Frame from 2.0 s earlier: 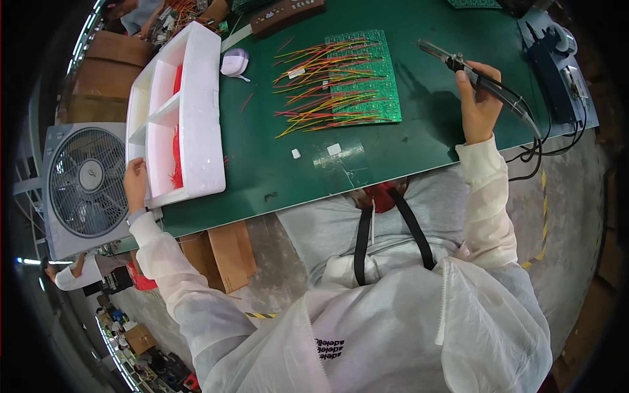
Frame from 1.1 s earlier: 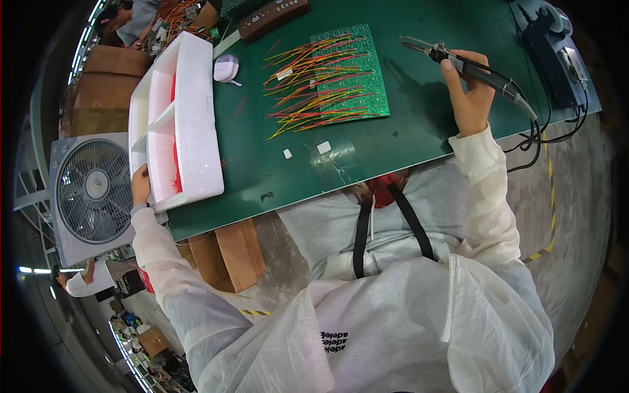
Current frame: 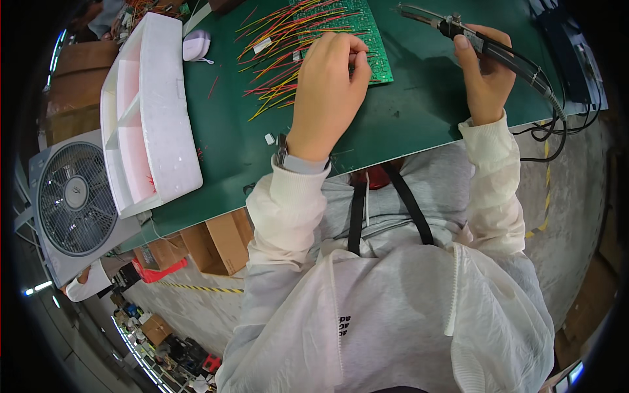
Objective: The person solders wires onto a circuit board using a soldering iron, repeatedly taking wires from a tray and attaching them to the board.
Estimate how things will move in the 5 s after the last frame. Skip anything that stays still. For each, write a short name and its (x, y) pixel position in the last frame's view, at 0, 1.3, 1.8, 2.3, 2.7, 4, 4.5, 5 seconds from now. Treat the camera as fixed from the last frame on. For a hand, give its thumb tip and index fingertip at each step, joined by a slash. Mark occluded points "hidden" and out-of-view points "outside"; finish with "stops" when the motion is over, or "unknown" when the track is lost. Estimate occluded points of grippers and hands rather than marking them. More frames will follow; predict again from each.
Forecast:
soldering iron: (472, 39) (463, 54) (463, 55) (460, 57) (459, 59) (457, 60) (471, 57) (476, 49)
right hand: (458, 39)/(469, 29) (450, 53)/(461, 43) (450, 54)/(459, 44) (446, 56)/(455, 45) (443, 56)/(455, 45) (442, 59)/(457, 48) (458, 53)/(471, 46) (464, 44)/(475, 40)

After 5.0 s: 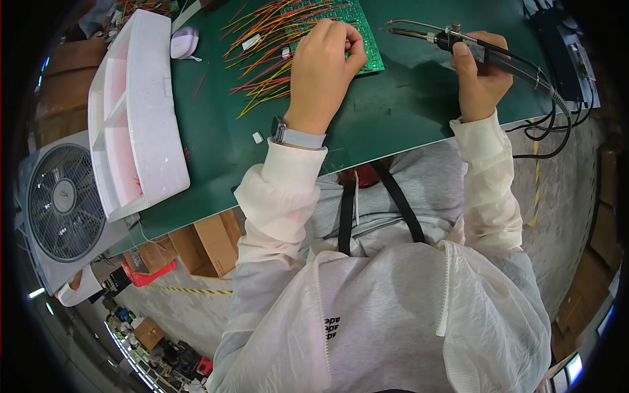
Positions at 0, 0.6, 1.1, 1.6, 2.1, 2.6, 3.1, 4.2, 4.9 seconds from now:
soldering iron: (469, 47) (473, 40) (471, 39) (469, 40) (465, 51) (472, 63) (471, 66) (457, 64) (457, 64)
short black wire: hidden hidden hidden hidden (308, 82) (346, 63) (348, 68) stops
left hand: (356, 45)/(351, 40) (85, 124)/(76, 120) (117, 159)/(117, 156) (105, 167)/(106, 164) (313, 82)/(309, 77) (350, 63)/(351, 60) (357, 71)/(356, 67) (362, 70)/(357, 66) (362, 70)/(357, 66)
right hand: (456, 42)/(468, 38) (462, 40)/(473, 37) (456, 37)/(467, 34) (453, 38)/(465, 33) (451, 48)/(461, 38) (461, 59)/(470, 53) (462, 62)/(470, 54) (448, 62)/(456, 53) (446, 63)/(454, 54)

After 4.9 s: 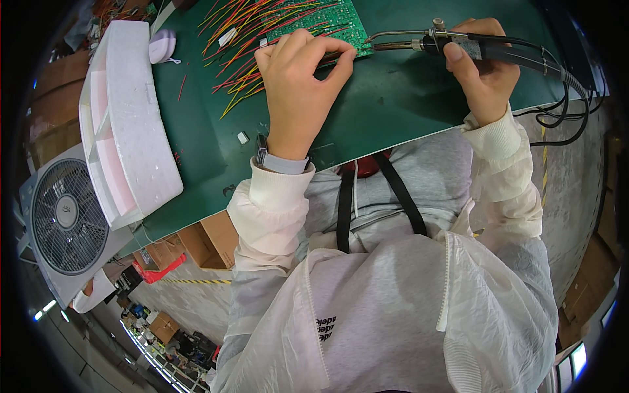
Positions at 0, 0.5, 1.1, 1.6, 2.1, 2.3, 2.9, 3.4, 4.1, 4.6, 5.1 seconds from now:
soldering iron: (458, 45) (458, 46) (456, 52) (458, 55) (460, 55) (459, 54) (458, 52) (457, 53) (457, 56) (477, 45) (500, 26)
right hand: (445, 45)/(455, 33) (445, 45)/(454, 33) (440, 51)/(455, 37) (440, 57)/(459, 42) (443, 54)/(460, 41) (442, 54)/(460, 42) (442, 51)/(459, 38) (441, 51)/(456, 37) (441, 53)/(457, 40) (460, 42)/(473, 35) (489, 21)/(502, 24)

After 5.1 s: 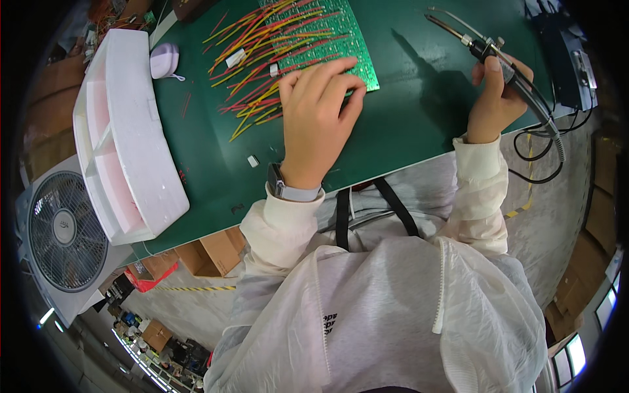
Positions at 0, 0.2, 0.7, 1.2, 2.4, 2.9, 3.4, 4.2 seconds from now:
soldering iron: (497, 60) (501, 66) (499, 64) (499, 56) (470, 45) (476, 45) (487, 52) (497, 54)
left hand: (359, 89)/(357, 85) (363, 91)/(361, 86) (341, 107)/(335, 103) (256, 171)/(249, 174) (193, 240)/(188, 243) unknown
right hand: (488, 57)/(499, 57) (490, 59)/(500, 59) (486, 53)/(496, 54) (480, 45)/(489, 43) (457, 38)/(464, 28) (457, 34)/(466, 26) (472, 44)/(481, 35) (484, 51)/(490, 40)

